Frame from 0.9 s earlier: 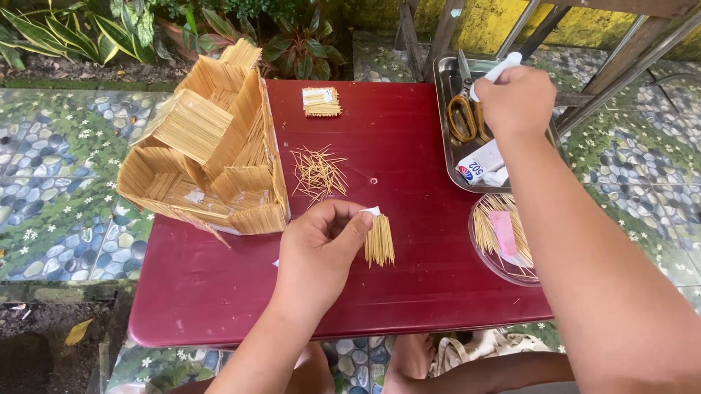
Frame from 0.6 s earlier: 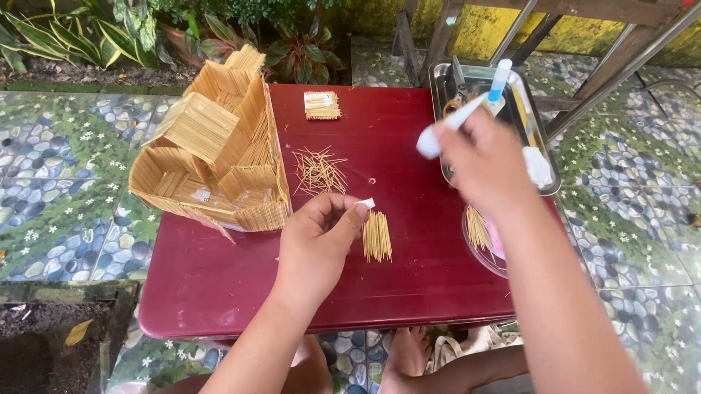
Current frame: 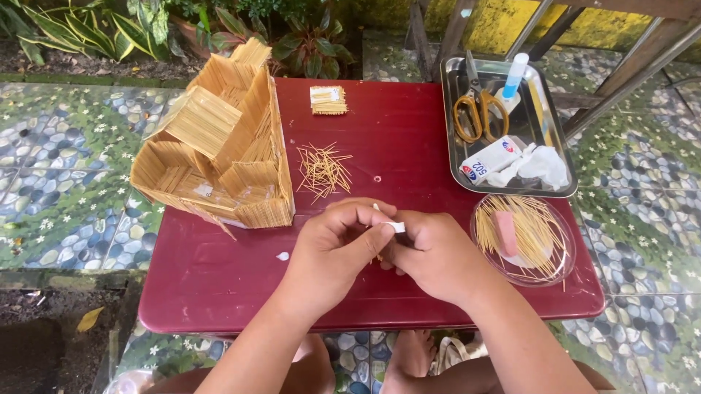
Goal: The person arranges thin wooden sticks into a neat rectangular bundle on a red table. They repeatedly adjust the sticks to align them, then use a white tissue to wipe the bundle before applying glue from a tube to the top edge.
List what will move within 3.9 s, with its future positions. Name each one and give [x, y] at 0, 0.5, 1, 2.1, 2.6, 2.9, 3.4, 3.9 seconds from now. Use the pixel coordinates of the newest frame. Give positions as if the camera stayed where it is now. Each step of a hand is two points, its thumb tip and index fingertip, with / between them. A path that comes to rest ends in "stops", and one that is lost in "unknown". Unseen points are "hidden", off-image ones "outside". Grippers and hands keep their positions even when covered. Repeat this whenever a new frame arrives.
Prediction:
small white glue bottle: hidden hidden hidden [332, 269] [379, 245] [421, 212] stops
small white paper piece: [395, 227] [391, 233] [386, 220] [292, 173] [314, 175] [353, 205] [369, 216] [370, 217]
left hand: [384, 228]/[385, 232] [384, 233]/[385, 239] [376, 222]/[375, 222] [288, 179]/[295, 189] [309, 180]/[311, 190] [345, 206]/[344, 217] [361, 215]/[361, 230] [362, 217]/[364, 226]
right hand: [384, 246]/[378, 249] [372, 258]/[371, 266] [374, 246]/[381, 256] [326, 278]/[338, 285] [371, 266]/[363, 252] [409, 231]/[413, 215] [413, 228]/[401, 215] [410, 223]/[406, 215]

